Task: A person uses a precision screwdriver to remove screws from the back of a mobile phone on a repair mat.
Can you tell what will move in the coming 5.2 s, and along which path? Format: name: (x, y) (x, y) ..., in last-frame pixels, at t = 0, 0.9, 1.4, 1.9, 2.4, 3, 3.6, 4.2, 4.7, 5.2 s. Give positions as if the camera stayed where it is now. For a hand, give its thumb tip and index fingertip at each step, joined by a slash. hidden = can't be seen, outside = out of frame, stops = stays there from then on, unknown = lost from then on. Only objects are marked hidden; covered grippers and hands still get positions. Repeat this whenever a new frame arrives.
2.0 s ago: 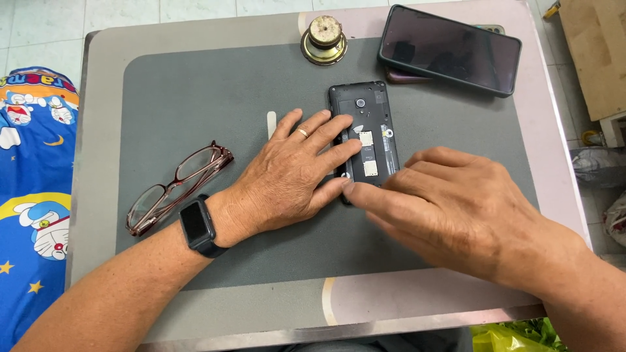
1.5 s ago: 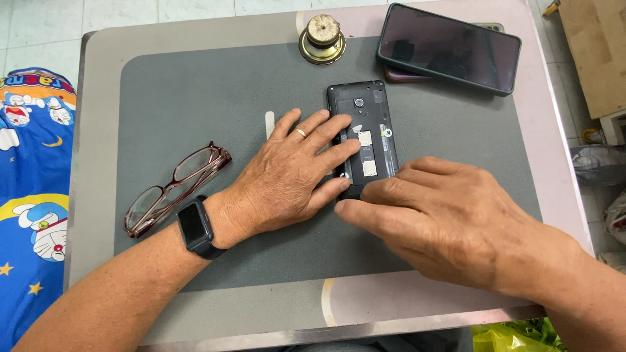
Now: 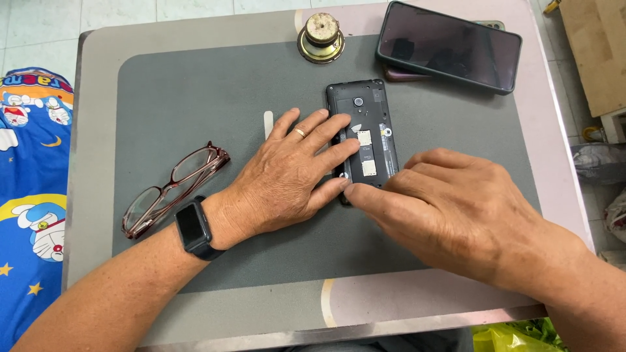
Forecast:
precision screwdriver: hidden hidden hidden hidden hidden (391, 191) (382, 192) (399, 191) (412, 189) (406, 191)
right hand: (374, 192)/(356, 190) (370, 191)/(355, 186) (382, 189)/(350, 189) (386, 200)/(350, 208) (381, 193)/(355, 194) (379, 198)/(367, 175) (390, 185)/(369, 171) (383, 187)/(369, 174) (426, 152)/(404, 159) (417, 153)/(398, 168)

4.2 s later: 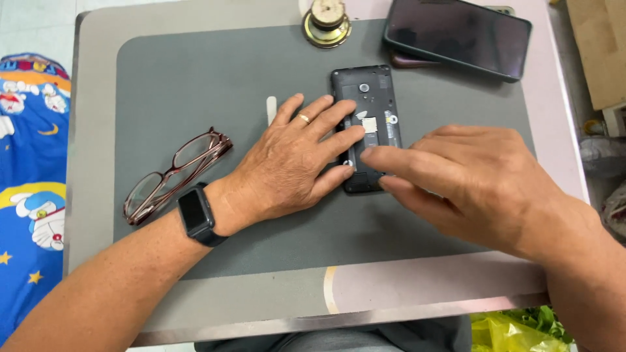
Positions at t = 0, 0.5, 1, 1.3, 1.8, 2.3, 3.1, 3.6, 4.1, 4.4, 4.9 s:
precision screwdriver: (404, 178) (418, 178) (412, 179) (414, 179) hidden hidden hidden hidden hidden hidden (420, 176)
right hand: (388, 175)/(374, 161) (432, 140)/(410, 146) (424, 140)/(404, 156) (425, 166)/(413, 158) (432, 177)/(388, 170) (429, 165)/(403, 160) (423, 170)/(398, 163) (435, 172)/(394, 171) (434, 166)/(401, 161) (438, 163)/(400, 159) (442, 162)/(401, 153)

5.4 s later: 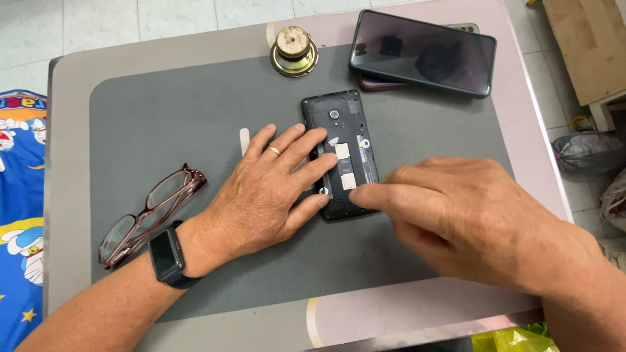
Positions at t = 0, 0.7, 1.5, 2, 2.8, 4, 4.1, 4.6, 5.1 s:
right hand: (405, 198)/(362, 198) (403, 193)/(361, 197) (397, 191)/(357, 197) (409, 194)/(365, 196) (391, 193)/(369, 195) (407, 194)/(361, 188) (411, 205)/(355, 203) (401, 180)/(379, 169) (407, 188)/(369, 197)

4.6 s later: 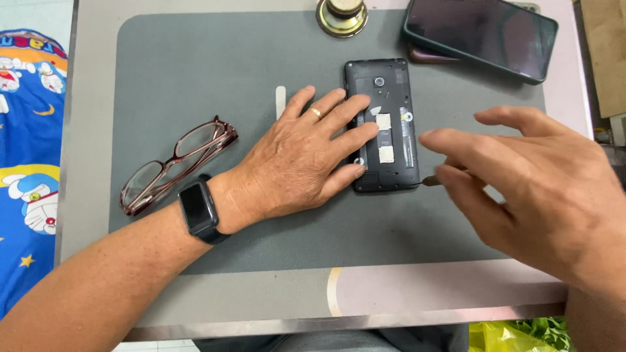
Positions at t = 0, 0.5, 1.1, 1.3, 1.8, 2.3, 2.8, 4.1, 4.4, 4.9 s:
left hand: (359, 167)/(372, 127) (357, 168)/(371, 129) (355, 168)/(371, 130) (356, 167)/(369, 130) (367, 171)/(376, 132) (366, 171)/(374, 134) (369, 164)/(363, 136) (349, 164)/(364, 136) stops
right hand: (449, 155)/(429, 140) (460, 162)/(419, 166) (430, 172)/(419, 157) (448, 167)/(419, 170) (441, 185)/(405, 183) (440, 185)/(413, 181) (441, 177)/(431, 153) (422, 178)/(425, 156) (431, 162)/(425, 159) (460, 155)/(411, 168)

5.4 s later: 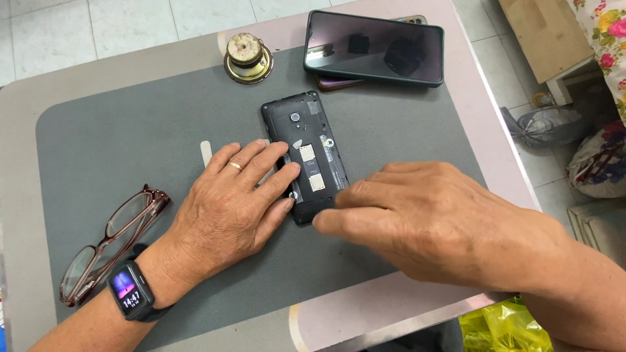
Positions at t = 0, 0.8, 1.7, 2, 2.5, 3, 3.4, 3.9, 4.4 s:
right hand: (370, 200)/(323, 222) (373, 186)/(334, 194) (356, 192)/(325, 198) (365, 213)/(319, 220) (377, 206)/(327, 209) (385, 200)/(339, 207) (381, 204)/(337, 210) (371, 202)/(334, 210) (372, 204)/(331, 216)

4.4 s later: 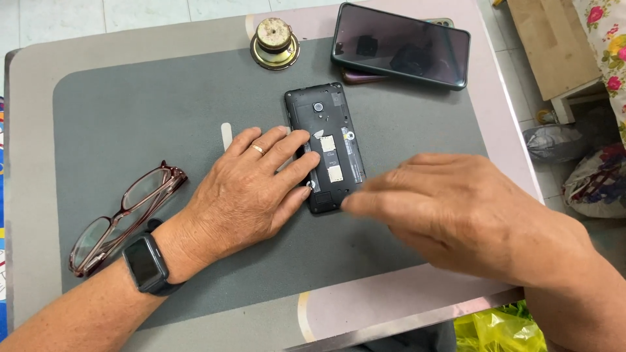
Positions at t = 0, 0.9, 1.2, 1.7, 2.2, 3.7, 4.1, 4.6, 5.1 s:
right hand: (393, 198)/(354, 206) (388, 218)/(347, 221) (376, 192)/(369, 184) (389, 187)/(358, 190) (391, 205)/(358, 201) (373, 182)/(362, 182) (369, 191)/(371, 178) (392, 196)/(362, 201) (394, 197)/(367, 193)

